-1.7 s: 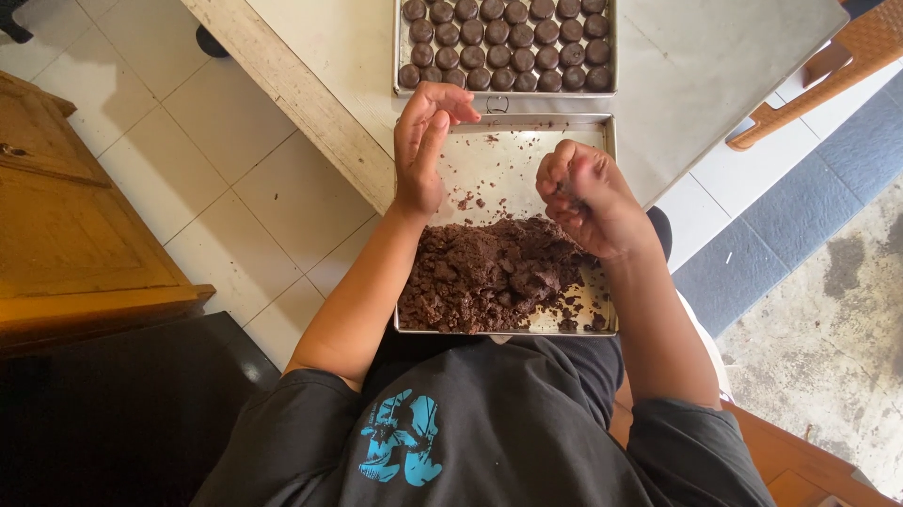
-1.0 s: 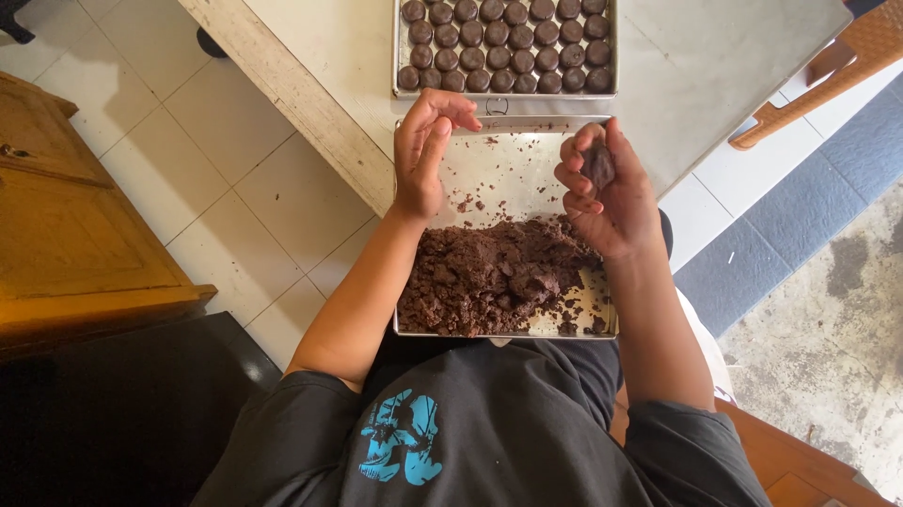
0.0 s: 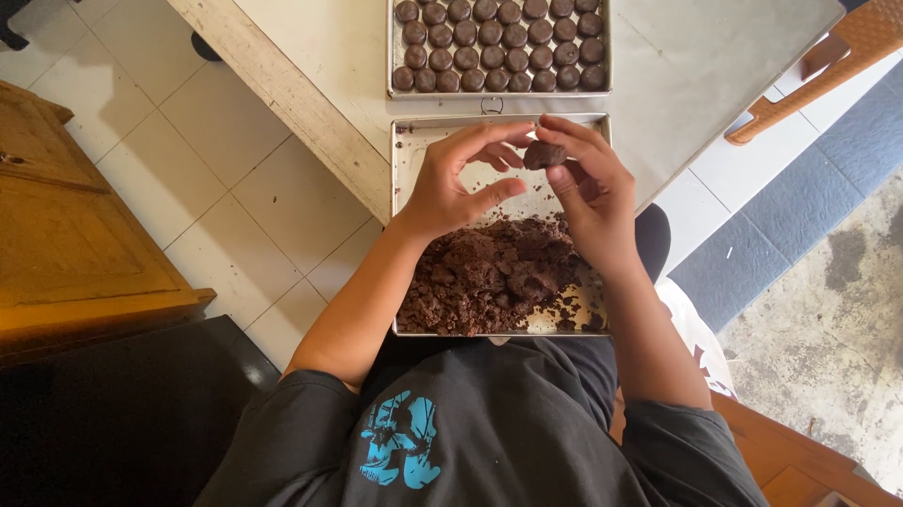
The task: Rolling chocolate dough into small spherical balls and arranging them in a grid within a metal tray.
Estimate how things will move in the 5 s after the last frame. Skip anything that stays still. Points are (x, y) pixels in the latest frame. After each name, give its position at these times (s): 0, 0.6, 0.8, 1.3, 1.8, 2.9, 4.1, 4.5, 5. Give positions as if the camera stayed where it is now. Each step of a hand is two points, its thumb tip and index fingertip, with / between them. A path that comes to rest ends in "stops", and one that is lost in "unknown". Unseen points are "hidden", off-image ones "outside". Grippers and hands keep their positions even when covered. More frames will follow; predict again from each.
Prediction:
chocolate dough ball: (543, 155) (528, 155) (529, 160) (522, 167) (531, 171) (546, 175) (571, 160) (572, 171) (569, 177)
chocolate dough ball: hidden hidden hidden hidden hidden (519, 180) (517, 211) stops
left hand: (525, 188)/(532, 126) (518, 171)/(518, 124) (523, 186)/(523, 133) (524, 177)/(529, 143) (526, 185)/(528, 153) (524, 193)/(525, 166) (522, 168)/(529, 158) (517, 162)/(525, 153) (514, 160)/(523, 153)
right hand: (550, 162)/(543, 128) (531, 178)/(550, 126) (529, 179)/(545, 141) (542, 172)/(548, 158) (532, 175)/(539, 156) (553, 165)/(547, 161) (558, 158)/(553, 144) (548, 160)/(543, 151) (532, 167)/(531, 167)

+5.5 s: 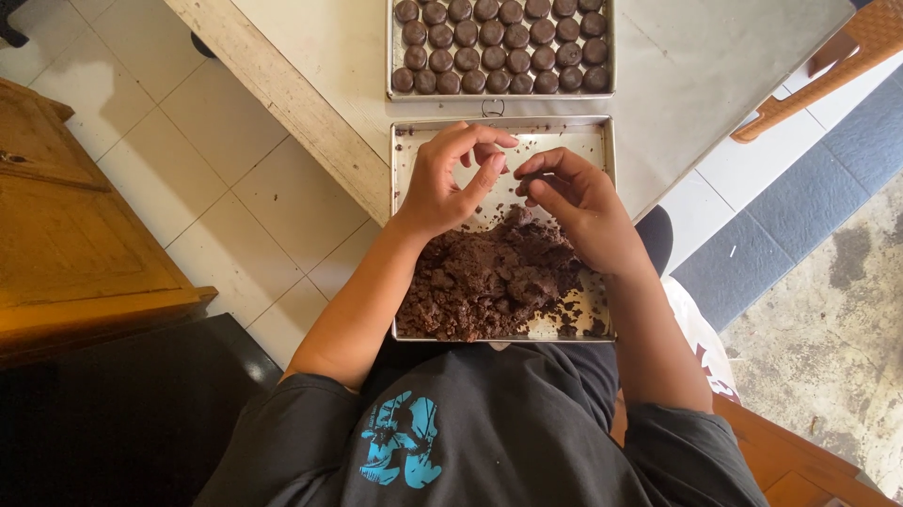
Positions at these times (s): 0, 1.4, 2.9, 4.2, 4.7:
chocolate dough ball: (536, 186) (551, 178) (523, 169) (547, 179) (488, 224)
left hand: (503, 157)/(515, 147) (532, 187)/(540, 185) (515, 176)/(512, 136) (471, 138)/(501, 108) (487, 135)/(556, 111)
right hand: (532, 182)/(524, 169) (542, 181)/(550, 160) (552, 164)/(544, 159) (547, 184)/(546, 165) (508, 258)/(499, 206)

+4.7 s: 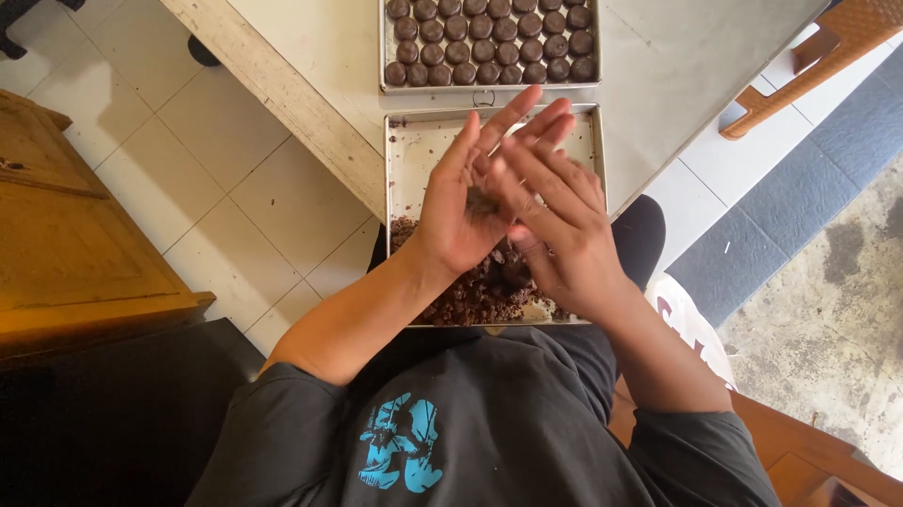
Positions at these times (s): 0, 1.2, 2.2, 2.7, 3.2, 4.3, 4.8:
chocolate dough ball: (481, 204) hidden (504, 172) (469, 213) hidden hidden hidden
left hand: (478, 116)/(543, 94) (492, 122)/(572, 118) (483, 109)/(565, 105) (480, 105)/(562, 100) (487, 117)/(566, 112) (454, 97)/(539, 88) (485, 123)/(566, 120)
right hand: (500, 233)/(491, 183) (523, 228)/(496, 195) (515, 221)/(510, 163) (483, 261)/(470, 233) (512, 213)/(497, 165) (469, 269)/(453, 232) (484, 255)/(474, 207)

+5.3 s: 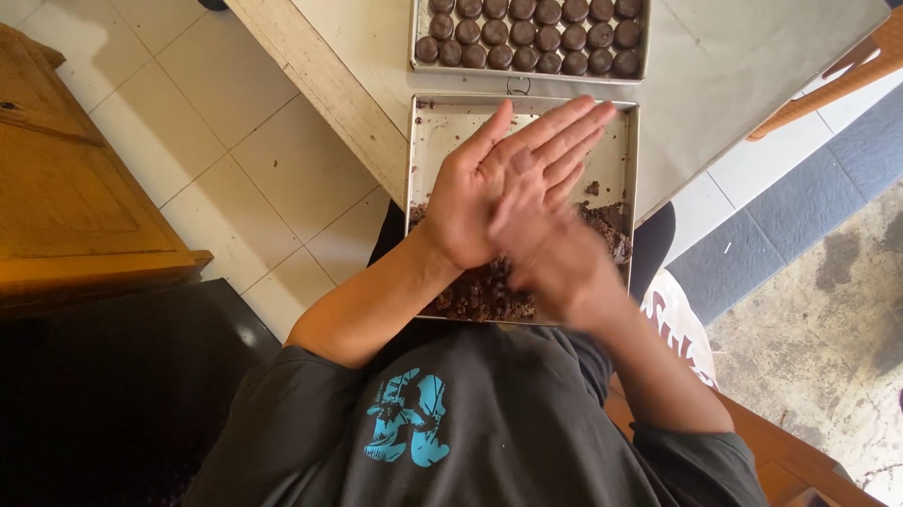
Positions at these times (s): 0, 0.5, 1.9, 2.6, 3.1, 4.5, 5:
left hand: (509, 108)/(597, 105) (532, 130)/(611, 139) (494, 106)/(578, 104) (495, 111)/(578, 107) (515, 122)/(592, 123) (497, 104)/(597, 93) (499, 103)/(602, 90)
right hand: (498, 263)/(497, 224) (516, 262)/(499, 192) (510, 287)/(507, 216) (487, 292)/(483, 232) (528, 242)/(500, 194) (520, 278)/(501, 204) (545, 299)/(513, 196)

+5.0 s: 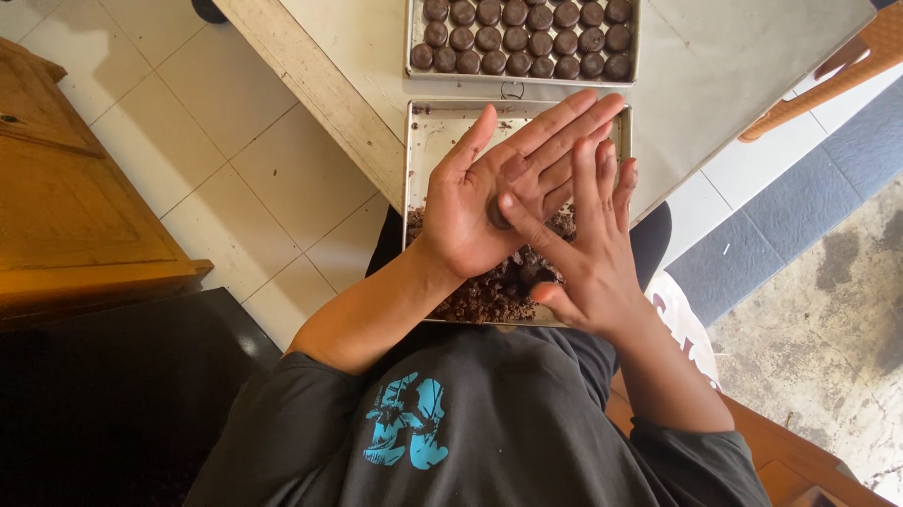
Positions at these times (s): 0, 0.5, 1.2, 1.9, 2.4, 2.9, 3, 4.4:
left hand: (492, 107)/(593, 93) (490, 107)/(589, 93) (491, 103)/(586, 85) (504, 115)/(596, 93) (506, 115)/(597, 93) (504, 117)/(591, 95) (503, 118)/(592, 95) (486, 110)/(568, 91)
right hand: (542, 299)/(509, 198) (568, 278)/(545, 173) (525, 296)/(515, 198) (521, 307)/(497, 224) (527, 304)/(503, 208) (535, 302)/(518, 199) (539, 298)/(509, 197) (488, 229)/(487, 199)

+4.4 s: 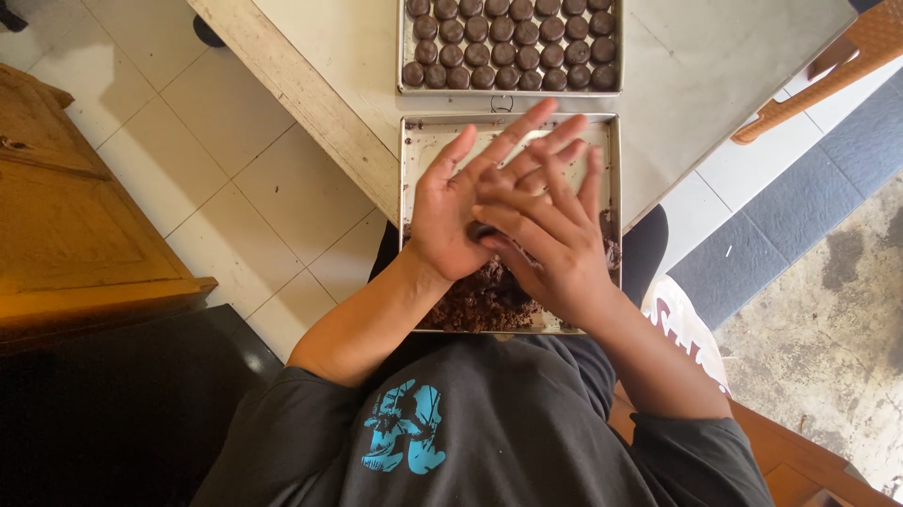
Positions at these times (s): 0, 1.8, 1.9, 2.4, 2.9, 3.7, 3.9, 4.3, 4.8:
chocolate dough ball: hidden (528, 203) (528, 203) (543, 189) (521, 194) (482, 204) (483, 220) (493, 223) (498, 225)
left hand: (473, 125)/(551, 103) (427, 159)/(456, 135) (427, 159)/(455, 133) (451, 172)/(475, 145) (515, 142)/(579, 125) (488, 137)/(518, 104) (471, 127)/(555, 113) (488, 136)/(567, 122) (514, 147)/(572, 133)

